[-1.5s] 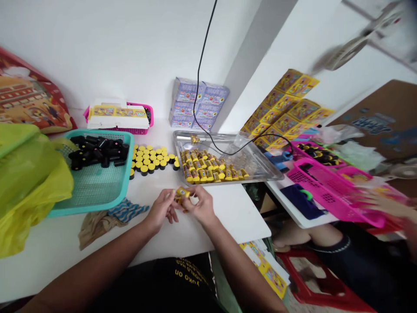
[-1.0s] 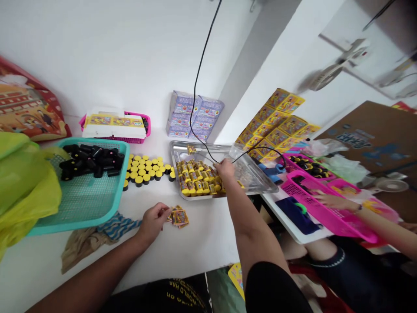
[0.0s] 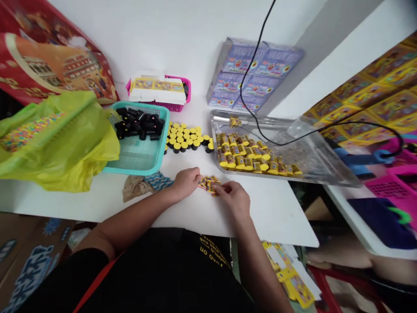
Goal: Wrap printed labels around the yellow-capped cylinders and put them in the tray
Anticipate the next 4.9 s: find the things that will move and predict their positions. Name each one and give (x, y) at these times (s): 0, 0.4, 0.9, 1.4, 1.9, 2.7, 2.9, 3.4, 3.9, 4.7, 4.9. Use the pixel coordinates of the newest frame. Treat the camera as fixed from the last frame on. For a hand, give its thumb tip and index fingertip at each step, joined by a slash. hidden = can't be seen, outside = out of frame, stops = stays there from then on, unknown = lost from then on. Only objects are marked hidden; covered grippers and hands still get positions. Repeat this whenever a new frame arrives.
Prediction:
black cylinder with yellow cap: (210, 148) (210, 148) (210, 148) (210, 148) (210, 148) (210, 148) (210, 148) (207, 146) (203, 148) (219, 180) (219, 180)
yellow printed label: hidden hidden hidden hidden hidden (205, 177) (210, 177) (200, 164) (201, 168) (209, 177) (210, 178)
left hand: (201, 175)/(198, 180) (159, 184)/(159, 177) (205, 187)/(197, 183) (208, 177)/(202, 179) (212, 177)/(205, 179) (210, 174)/(201, 176) (213, 175)/(204, 178) (204, 166)/(199, 172) (205, 172)/(195, 173) (207, 180)/(202, 180) (207, 181)/(204, 180)
right hand: (215, 184)/(222, 189) (222, 181)/(221, 186) (230, 180)/(227, 186) (230, 181)/(226, 184) (217, 182)/(218, 176) (220, 180)/(221, 177) (215, 180)/(216, 174) (212, 151)/(208, 148) (206, 149)/(203, 147) (218, 185)/(218, 181) (217, 186)/(218, 183)

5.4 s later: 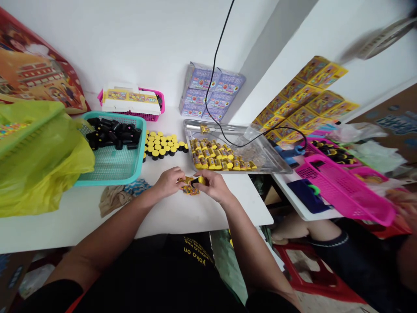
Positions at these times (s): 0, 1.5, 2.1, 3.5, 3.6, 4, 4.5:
black cylinder with yellow cap: (197, 181) (197, 191) (199, 193) (206, 188) (206, 189) (202, 186) (201, 185)
left hand: (184, 183)/(183, 184) (192, 181)/(187, 184) (193, 185)/(189, 184) (192, 185)/(191, 178) (192, 184)/(191, 178) (191, 181)/(188, 176) (190, 178)/(187, 174)
right hand: (195, 184)/(194, 178) (194, 191)/(196, 184) (195, 194)/(196, 190) (206, 187)/(205, 184) (204, 189)/(204, 185) (199, 187)/(202, 184) (198, 187)/(203, 183)

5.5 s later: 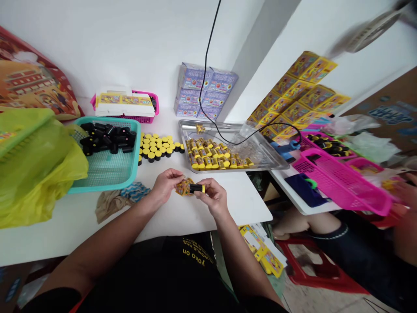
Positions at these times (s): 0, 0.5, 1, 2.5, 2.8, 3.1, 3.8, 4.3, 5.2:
black cylinder with yellow cap: (197, 189) (196, 191) (190, 194) (203, 203) (201, 206) (212, 196) (207, 192) (204, 194) (194, 195)
yellow printed label: (186, 185) (186, 186) (184, 184) (193, 188) (192, 190) (193, 189) (194, 189) (193, 190) (188, 195)
left hand: (185, 177)/(181, 176) (184, 178)/(180, 177) (182, 177)/(181, 176) (195, 189)/(193, 192) (196, 189)/(193, 190) (196, 191)/(195, 191) (197, 188)/(194, 190) (196, 187)/(194, 189) (194, 185)/(195, 191)
right hand: (195, 193)/(199, 186) (195, 191)/(196, 186) (186, 190)/(189, 189) (197, 200)/(192, 199) (194, 205)/(189, 202) (209, 191)/(208, 188) (205, 185)/(207, 189) (201, 188)/(203, 190) (188, 197)/(193, 188)

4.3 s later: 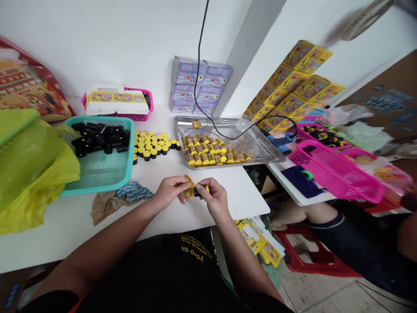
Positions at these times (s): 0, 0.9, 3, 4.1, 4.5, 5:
black cylinder with yellow cap: (200, 190) (191, 193) (184, 184) (185, 183) (184, 185) (184, 181)
yellow printed label: (189, 187) (184, 193) (183, 179) stops
left hand: (193, 184)/(191, 186) (190, 182)/(192, 188) (185, 178)/(186, 178) (183, 176)/(186, 179) stops
right hand: (197, 185)/(199, 187) (184, 195)/(190, 185) (173, 190)/(181, 177) (185, 188)/(185, 180) (185, 188)/(184, 182) (185, 187)/(185, 178)

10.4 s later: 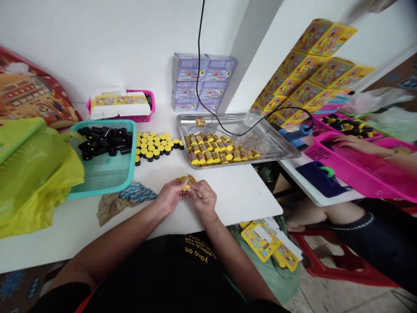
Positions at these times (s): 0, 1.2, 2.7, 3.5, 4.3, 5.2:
right hand: (190, 188)/(188, 186) (189, 188)/(187, 181) (194, 184)/(192, 187) (190, 191)/(186, 190) (196, 184)/(193, 186) (244, 139)/(249, 139)

